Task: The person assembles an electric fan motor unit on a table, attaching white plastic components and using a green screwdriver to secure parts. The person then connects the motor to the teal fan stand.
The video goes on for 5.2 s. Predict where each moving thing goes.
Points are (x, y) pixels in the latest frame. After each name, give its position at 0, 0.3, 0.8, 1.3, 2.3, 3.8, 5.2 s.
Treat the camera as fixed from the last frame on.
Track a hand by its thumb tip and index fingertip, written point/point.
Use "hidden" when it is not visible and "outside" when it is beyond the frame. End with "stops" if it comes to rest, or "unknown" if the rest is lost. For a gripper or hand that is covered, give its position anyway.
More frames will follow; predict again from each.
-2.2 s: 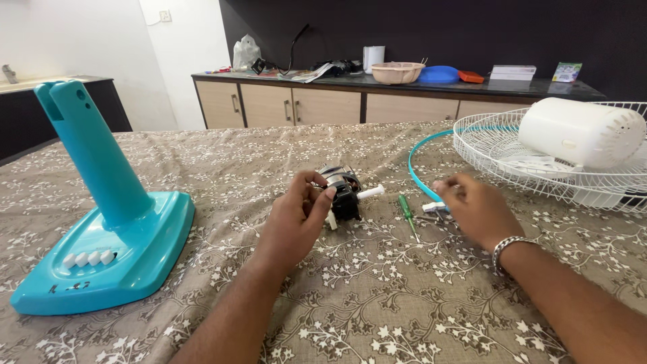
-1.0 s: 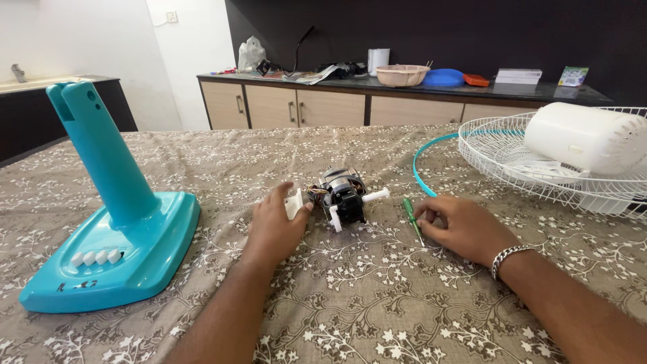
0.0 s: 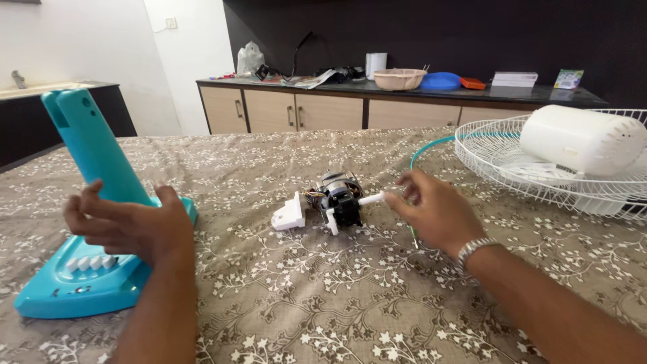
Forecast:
teal fan stand: (111, 197) (92, 205) (135, 208) (108, 214) (141, 199) (169, 191) (185, 184)
fan motor with white bracket: (340, 201) (340, 201) (342, 208) (344, 210) (342, 212) (358, 208) (352, 212)
left hand: (159, 196)/(93, 187) (150, 181)/(55, 174) (164, 161)/(138, 138) (188, 186)/(200, 177) (247, 220)/(242, 196) (242, 185)/(239, 193) (272, 189)/(252, 191)
right hand: (386, 196)/(400, 195) (300, 185)/(322, 145) (323, 212)/(323, 185) (332, 210)/(336, 176) (322, 223)/(321, 184) (335, 203)/(336, 179) (331, 206)/(326, 184)

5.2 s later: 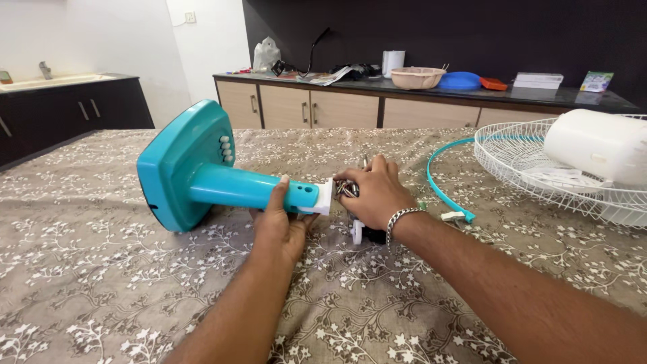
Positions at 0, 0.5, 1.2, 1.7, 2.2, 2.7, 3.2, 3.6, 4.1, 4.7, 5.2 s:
fan motor with white bracket: (364, 207) (370, 211) (375, 215) stops
left hand: (285, 184)/(264, 186) (286, 198)/(288, 199) (287, 203)/(293, 202) stops
right hand: (343, 201)/(338, 180) (346, 206)/(342, 186) (353, 207)/(346, 189) (354, 208)/(350, 188) (350, 210)/(349, 189) (344, 210)/(352, 184) (423, 193)/(433, 192) (449, 231)/(458, 233) (443, 229)/(455, 229) (439, 234)/(455, 228) (455, 217)/(460, 220)

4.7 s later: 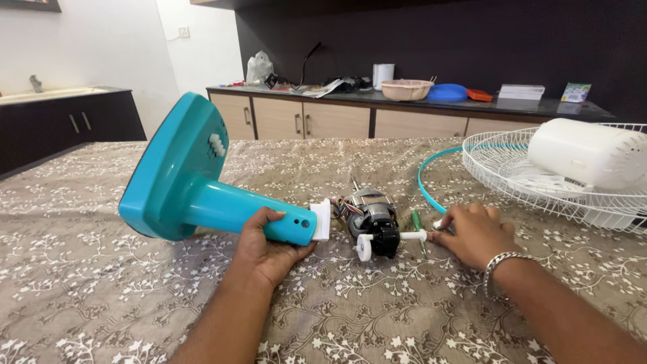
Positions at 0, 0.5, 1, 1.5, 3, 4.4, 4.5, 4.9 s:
metal bolt: hidden hidden (369, 198) (306, 259) (296, 246) (309, 218) stops
right hand: (429, 241)/(444, 234) (444, 224)/(450, 226) (385, 207)/(379, 204) (312, 261)/(311, 264) (305, 252)/(298, 249) (313, 207)/(307, 206) (313, 211)/(307, 207) (313, 215)/(308, 214)

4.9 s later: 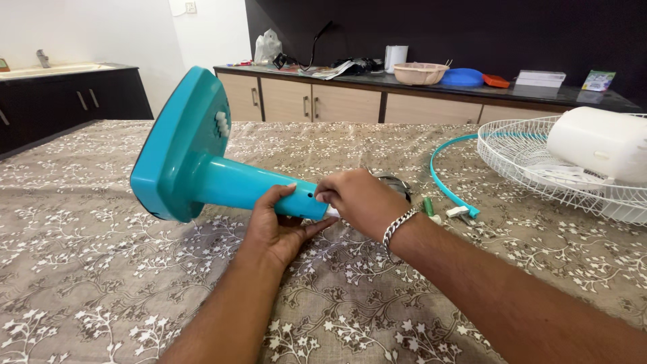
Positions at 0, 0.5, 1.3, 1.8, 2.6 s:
right hand: (325, 196)/(320, 195) (324, 193)/(331, 188) (470, 241)/(475, 233) (455, 224)/(455, 223) (323, 180)/(317, 178)

